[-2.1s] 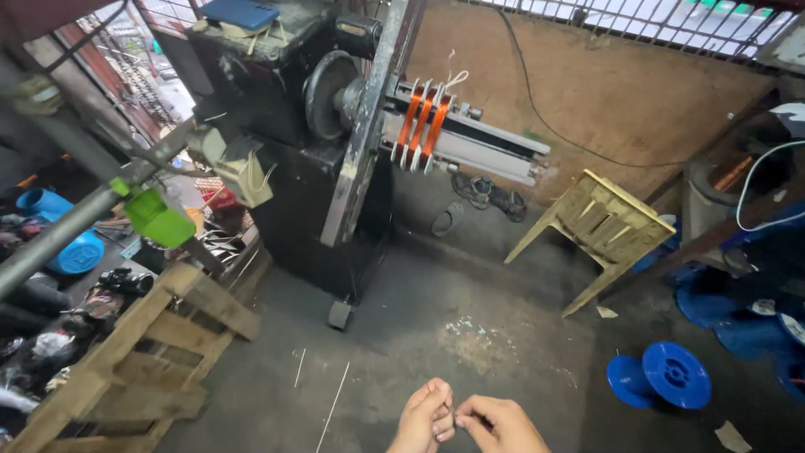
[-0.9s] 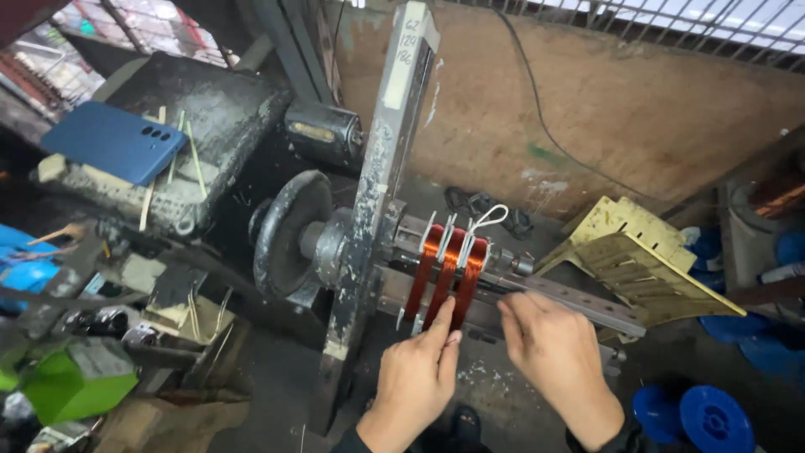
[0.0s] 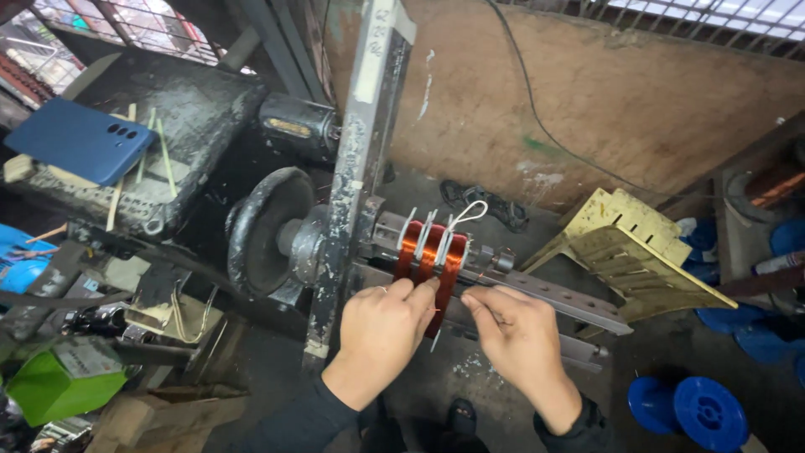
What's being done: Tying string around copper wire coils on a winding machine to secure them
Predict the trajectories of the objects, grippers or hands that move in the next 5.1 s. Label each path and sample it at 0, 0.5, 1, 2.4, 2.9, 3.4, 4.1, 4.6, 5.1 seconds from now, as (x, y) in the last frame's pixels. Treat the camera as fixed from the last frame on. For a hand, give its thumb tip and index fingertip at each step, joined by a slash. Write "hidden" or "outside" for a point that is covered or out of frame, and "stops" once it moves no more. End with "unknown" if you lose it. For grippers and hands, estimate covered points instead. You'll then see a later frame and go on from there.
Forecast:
left hand: (432, 307)/(435, 283) (431, 295)/(435, 289) (434, 301)/(443, 294) (440, 292)/(433, 295) (448, 299)/(455, 294) (135, 132)/(167, 126) (176, 87)/(200, 78) (211, 107)/(202, 53) (439, 293)/(448, 279)
right hand: (468, 299)/(464, 299) (464, 297)/(464, 299) (461, 302)/(462, 307) (459, 304)/(457, 313) (458, 318)/(460, 320) (457, 312)/(465, 316) (459, 299)/(468, 315) (459, 306)/(463, 311) (461, 306)/(465, 314)

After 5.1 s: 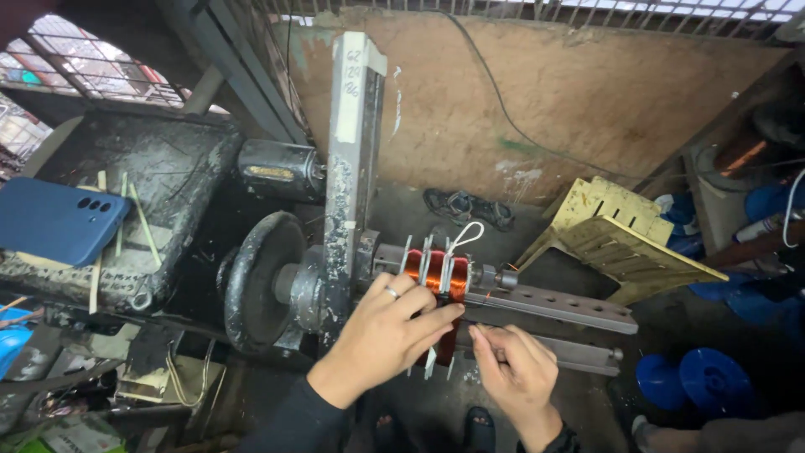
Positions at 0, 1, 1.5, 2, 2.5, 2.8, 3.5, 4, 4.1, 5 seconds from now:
short thin copper tie wire: (465, 321) (443, 331) (449, 325) (450, 323) (454, 326) (442, 325) (457, 316) (457, 310) (453, 310) (452, 319)
left hand: (452, 323)/(459, 307) (454, 316)/(455, 311) (455, 319)/(463, 311) (459, 320)/(464, 307) (458, 321)/(456, 314) (462, 322)/(459, 313) (435, 311)/(448, 297) (444, 312)/(445, 298) (442, 312)/(448, 297) (435, 314)/(436, 305)
right hand: (475, 331)/(481, 338) (438, 337)/(448, 345) (446, 343)/(450, 342) (450, 327)/(459, 330) (459, 335)/(456, 337) (433, 334)/(439, 342) (471, 316)/(468, 319) (462, 321)/(462, 307) (460, 324)/(456, 312) (458, 325)/(460, 320)

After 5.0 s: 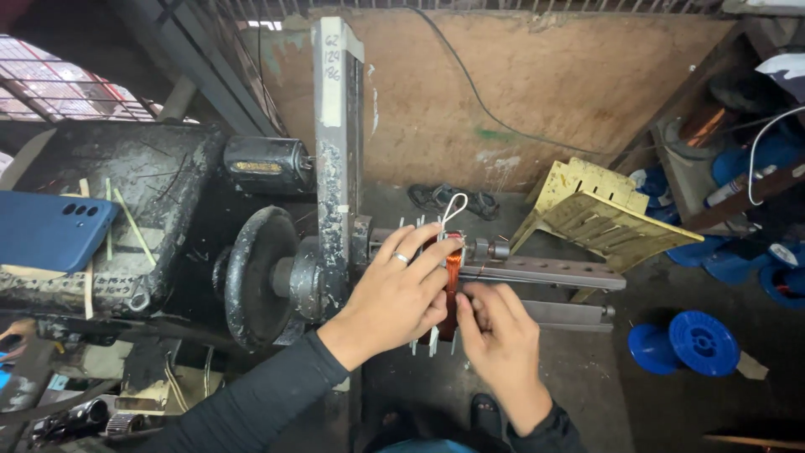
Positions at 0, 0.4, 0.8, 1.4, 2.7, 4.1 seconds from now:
left hand: (439, 288)/(438, 280) (442, 289)/(437, 291) (453, 291)/(442, 284) (451, 276)/(457, 273) (446, 279)/(453, 276) (458, 285)/(453, 276)

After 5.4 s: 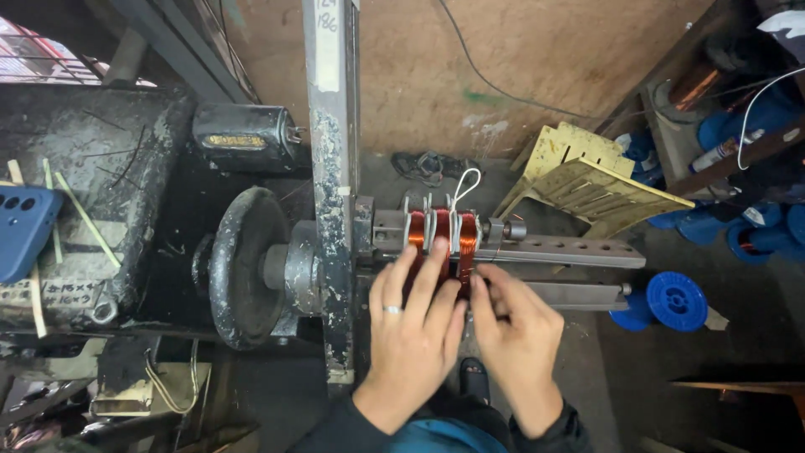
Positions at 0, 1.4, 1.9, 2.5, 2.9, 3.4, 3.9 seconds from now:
left hand: (461, 303)/(457, 287) (488, 348)/(454, 284) (481, 298)/(465, 271) (485, 285)/(467, 274) (485, 283)/(469, 273) (476, 281)/(474, 270) (481, 298)/(471, 274)
right hand: (481, 281)/(483, 269) (492, 260)/(487, 246) (480, 258)/(468, 259) (494, 261)/(468, 263) (488, 272)/(471, 270) (482, 272)/(469, 275) (487, 266)/(476, 272)

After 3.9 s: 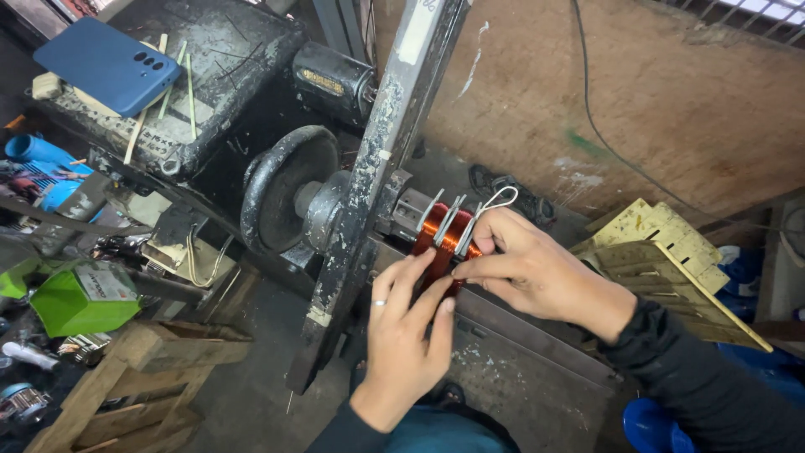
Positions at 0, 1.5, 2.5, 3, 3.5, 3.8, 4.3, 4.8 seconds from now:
short thin copper tie wire: hidden hidden (221, 35) (417, 241) (449, 301) (442, 285) (436, 283) (436, 282)
left hand: (447, 299)/(450, 275) (231, 281)/(247, 274) (234, 299)/(250, 298) (282, 260)/(300, 259) (407, 282)/(416, 262) (405, 281)/(422, 259) (409, 270)/(415, 269) (430, 276)/(434, 263)
right hand: (468, 275)/(456, 276) (487, 289)/(469, 276) (231, 42)/(243, 40) (421, 266)/(421, 250) (457, 320)/(453, 305) (465, 304)/(454, 291) (449, 300)/(458, 279) (446, 288)/(442, 291)

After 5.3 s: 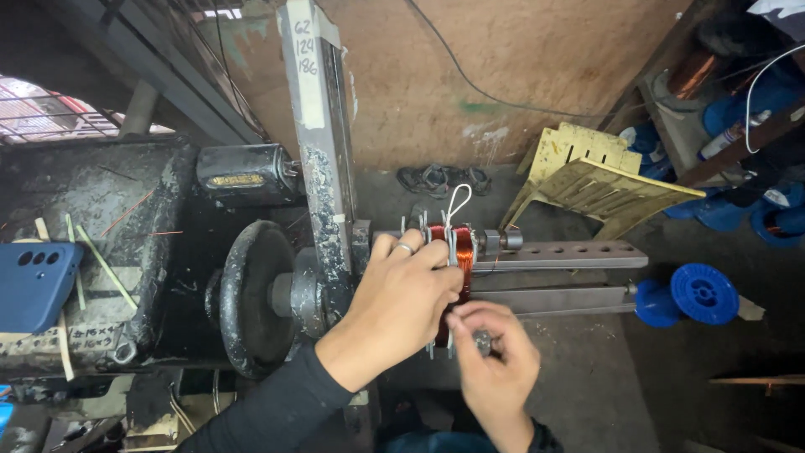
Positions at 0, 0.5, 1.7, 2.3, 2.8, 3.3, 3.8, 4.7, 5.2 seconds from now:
left hand: (450, 287)/(444, 296) (449, 296)/(453, 299) (450, 295)/(444, 295) (435, 302)/(449, 297) (442, 297)/(443, 295) (466, 285)/(458, 280) (446, 282)/(454, 279) (427, 309)/(424, 301) (434, 287)/(434, 281)
right hand: (452, 317)/(461, 326) (461, 328)/(464, 323) (455, 312)/(456, 320) (437, 319)/(447, 317) (441, 312)/(450, 327) (445, 313)/(451, 328) (443, 311)/(452, 327) (439, 309)/(447, 319) (439, 307)/(447, 317)

